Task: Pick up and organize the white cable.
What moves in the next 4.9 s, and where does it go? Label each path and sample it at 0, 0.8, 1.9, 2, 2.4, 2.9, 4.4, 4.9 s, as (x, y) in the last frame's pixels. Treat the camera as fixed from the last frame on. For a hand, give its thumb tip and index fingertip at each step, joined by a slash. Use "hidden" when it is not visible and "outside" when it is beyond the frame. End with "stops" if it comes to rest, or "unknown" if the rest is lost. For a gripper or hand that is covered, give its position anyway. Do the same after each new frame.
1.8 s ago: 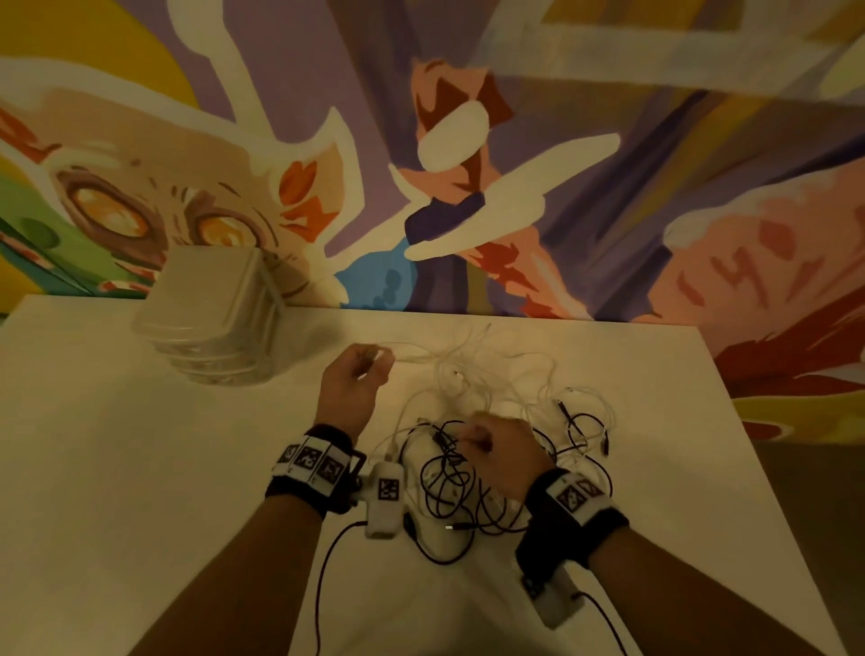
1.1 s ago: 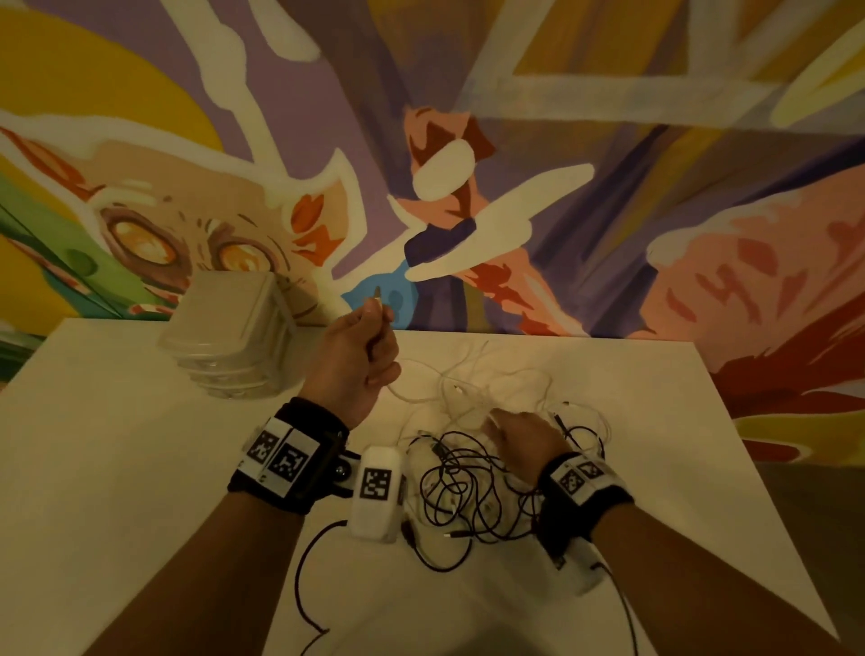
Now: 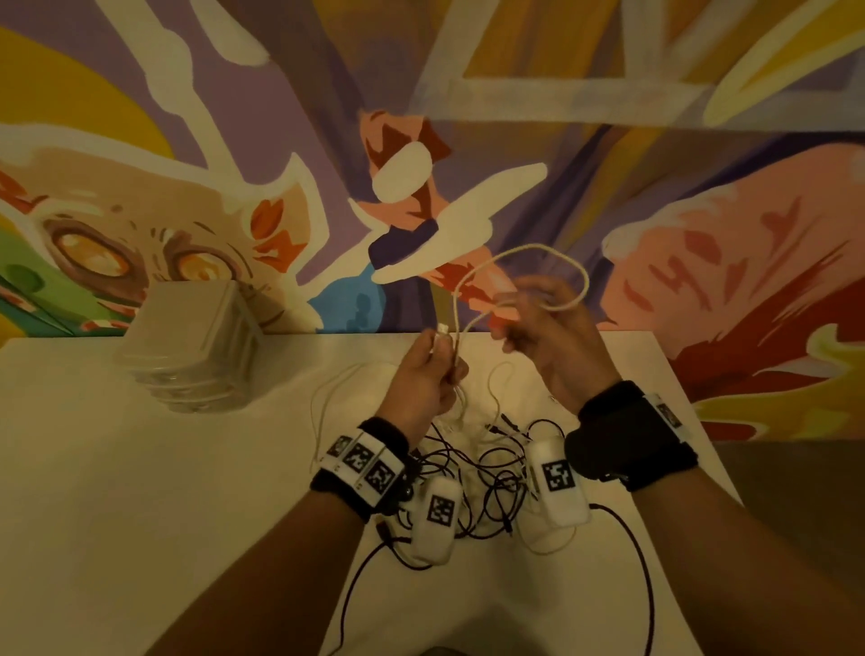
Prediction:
white USB cable: (507, 264) (362, 369) (407, 432) (411, 449) (380, 479) (351, 494) (414, 426) (405, 429)
white USB cable: (471, 399) (471, 399) (471, 399) (471, 399) (471, 399) (428, 387) (429, 400) (471, 407)
left hand: (446, 337)/(453, 358) (329, 300)/(336, 312) (408, 358)/(419, 371) (417, 376)/(427, 387) (378, 386)/(394, 402) (350, 399)/(354, 420) (413, 345)/(431, 362) (427, 346)/(430, 358)
right hand: (515, 298)/(512, 291) (566, 416)/(568, 410) unknown

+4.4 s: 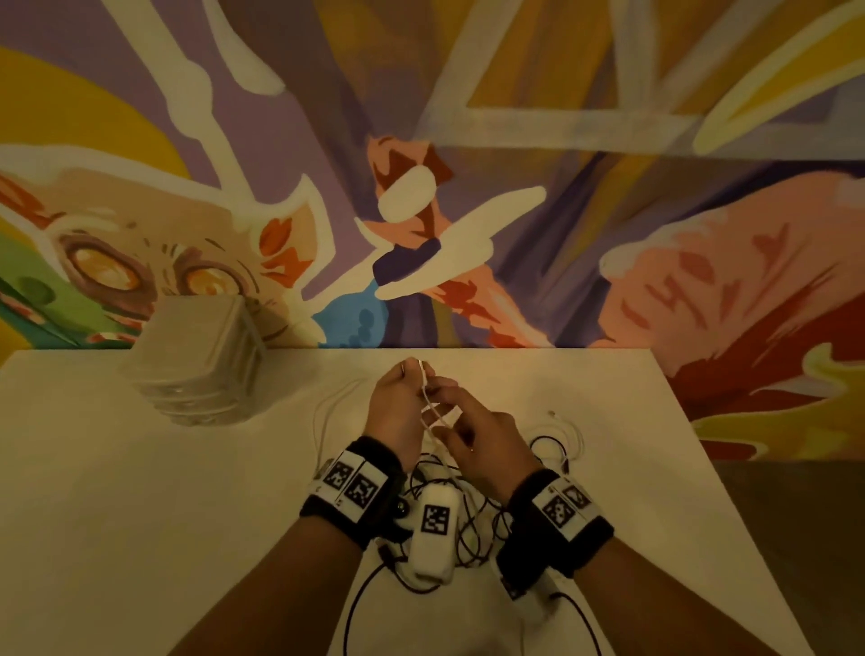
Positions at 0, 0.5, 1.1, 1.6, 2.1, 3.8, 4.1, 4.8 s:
white USB cable: (416, 440) (409, 444) (379, 423) (476, 480) (428, 436) (415, 441) (466, 465) (437, 532)
white USB cable: (432, 413) (476, 423) (467, 407) (516, 411) (481, 417) (463, 433) (518, 510) (463, 541)
left hand: (416, 359)/(434, 376) (430, 360)/(433, 372) (344, 318)/(337, 322) (517, 385)/(492, 401) (429, 350)/(423, 351) (434, 366)/(428, 360) (487, 384)/(486, 388) (428, 434)/(440, 454)
right hand: (437, 426)/(428, 394) (531, 377)/(522, 384) (566, 451)/(566, 464) (501, 412)/(493, 410) (543, 443)/(536, 461) unknown

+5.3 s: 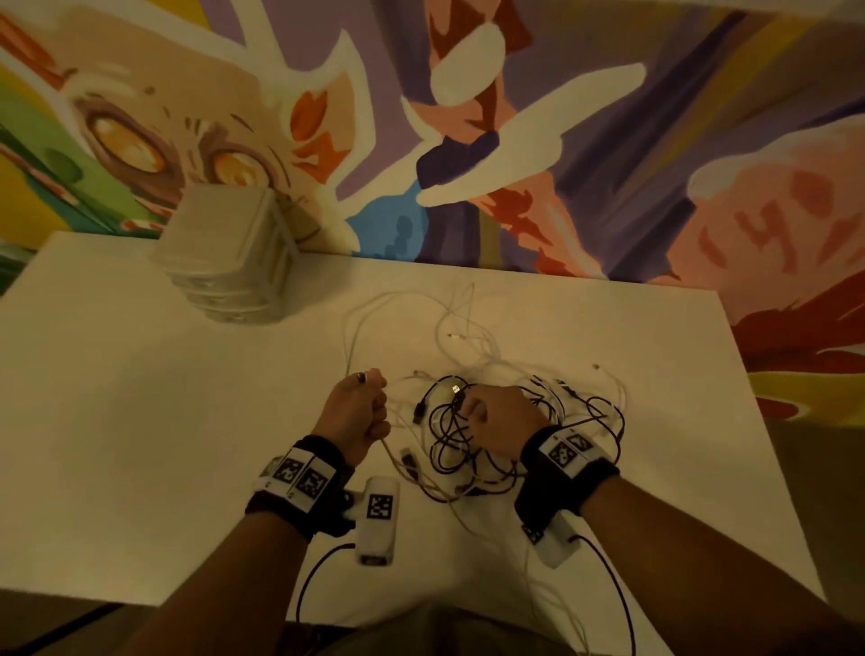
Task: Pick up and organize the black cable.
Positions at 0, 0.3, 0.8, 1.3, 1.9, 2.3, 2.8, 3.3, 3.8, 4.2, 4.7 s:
white USB cable: (403, 473) (391, 479) (390, 484) (430, 456) (491, 415) (450, 446) (522, 472) (494, 466) (470, 461) (482, 462) (500, 464)
white USB cable: (432, 496) (421, 495) (412, 497) (449, 477) (505, 446) (471, 464) (539, 468) (512, 474) (489, 479) (501, 484) (518, 491)
black USB cable: (459, 453) (459, 453) (457, 428) (462, 390) (491, 373) (507, 329) (530, 361) (528, 373) (491, 351) (531, 376) (515, 334)
left hand: (377, 380)/(382, 387) (368, 383)/(373, 394) (372, 390)/(379, 404) (439, 339)/(462, 349) (444, 267)/(436, 285) (398, 238)/(398, 251) (520, 304)/(519, 320) (539, 318)/(525, 333) (373, 211)/(377, 230) (531, 334)/(522, 347) (420, 224)/(421, 239)
right hand: (476, 419)/(463, 415) (431, 414)/(422, 411) (424, 479)/(429, 467) (453, 382)/(453, 380) (502, 390)/(503, 388) (550, 381)/(548, 398) (552, 350)/(550, 313) (537, 401)/(530, 365) (586, 426)/(580, 420) (553, 368)/(553, 377) (588, 409)/(584, 419)

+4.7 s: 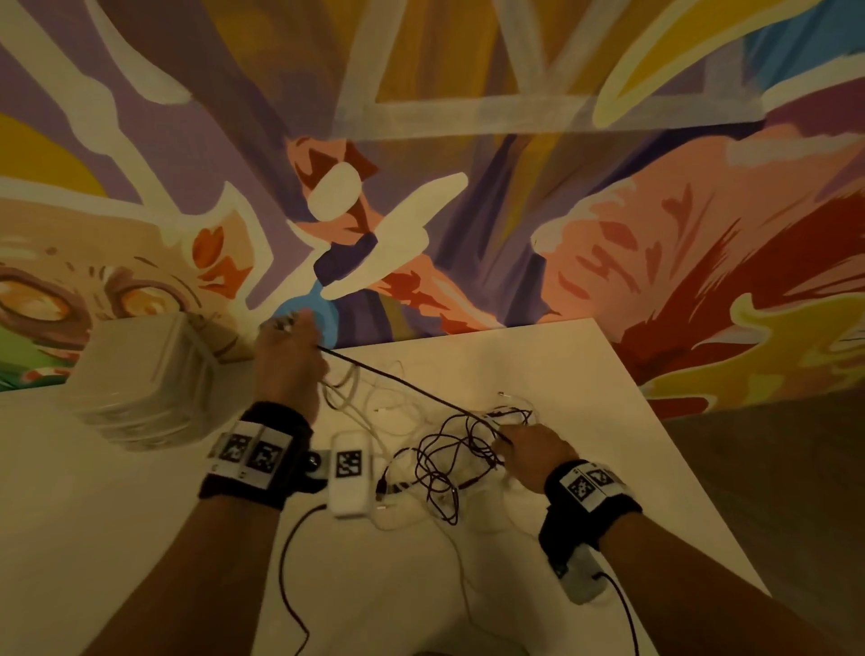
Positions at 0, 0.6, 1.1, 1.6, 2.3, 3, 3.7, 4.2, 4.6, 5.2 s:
black USB cable: (412, 390) (435, 378) (503, 499) (466, 557) (462, 554) (436, 569) (388, 541) (419, 492) (430, 502) (448, 535)
black USB cable: (457, 457) (457, 457) (457, 457) (457, 457) (457, 457) (410, 421) (352, 406) (381, 400) (395, 432) (397, 453)
left hand: (310, 317)/(312, 329) (434, 365)/(434, 372) (374, 355)/(372, 366) (414, 364)/(418, 377) (365, 401)/(373, 411) (347, 425)/(358, 430) (333, 436)/(342, 440) (375, 394)/(394, 389) (399, 397)/(412, 395) (388, 392)/(400, 391)
right hand: (498, 441)/(499, 451) (442, 424)/(440, 432) unknown

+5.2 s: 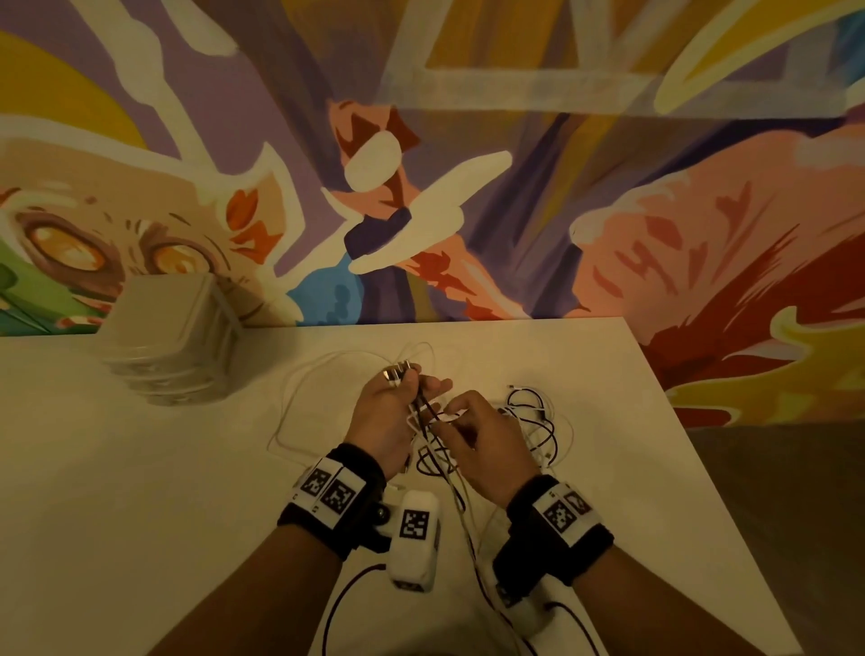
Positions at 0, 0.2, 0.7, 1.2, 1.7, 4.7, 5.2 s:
black USB cable: (462, 521) (455, 529) (438, 534) (469, 527) (444, 519) (471, 488) (457, 511)
black USB cable: (439, 433) (462, 434) (483, 408) (474, 413) (474, 372) (480, 482) (466, 501)
left hand: (413, 371)/(425, 372) (391, 356)/(396, 360) (377, 344)/(377, 346) (462, 371)/(465, 380) (378, 317)/(378, 324) (455, 364)/(466, 360) unknown
right hand: (435, 422)/(447, 416) (481, 444)/(481, 444) (545, 439)/(533, 424) (478, 398)/(476, 337) (532, 415)/(530, 429) (447, 497)/(457, 488) unknown

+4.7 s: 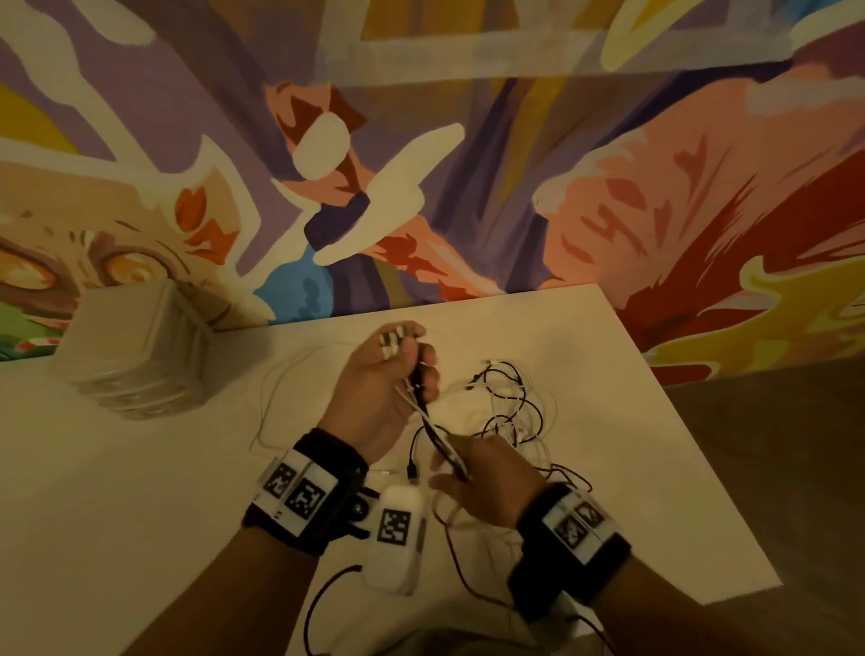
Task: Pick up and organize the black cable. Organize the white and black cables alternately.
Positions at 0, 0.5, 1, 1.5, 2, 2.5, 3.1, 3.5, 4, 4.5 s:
black USB cable: (446, 467) (434, 490) (423, 514) (412, 536) (373, 531) (411, 502) (397, 471) (393, 514) (423, 499) (383, 512)
black USB cable: (453, 460) (442, 481) (432, 501) (422, 520) (394, 516) (427, 491) (403, 477) (405, 493) (432, 505) (391, 485)
white USB cable: (514, 446) (514, 446) (514, 446) (514, 446) (381, 452) (398, 377) (359, 411) (397, 427) stops

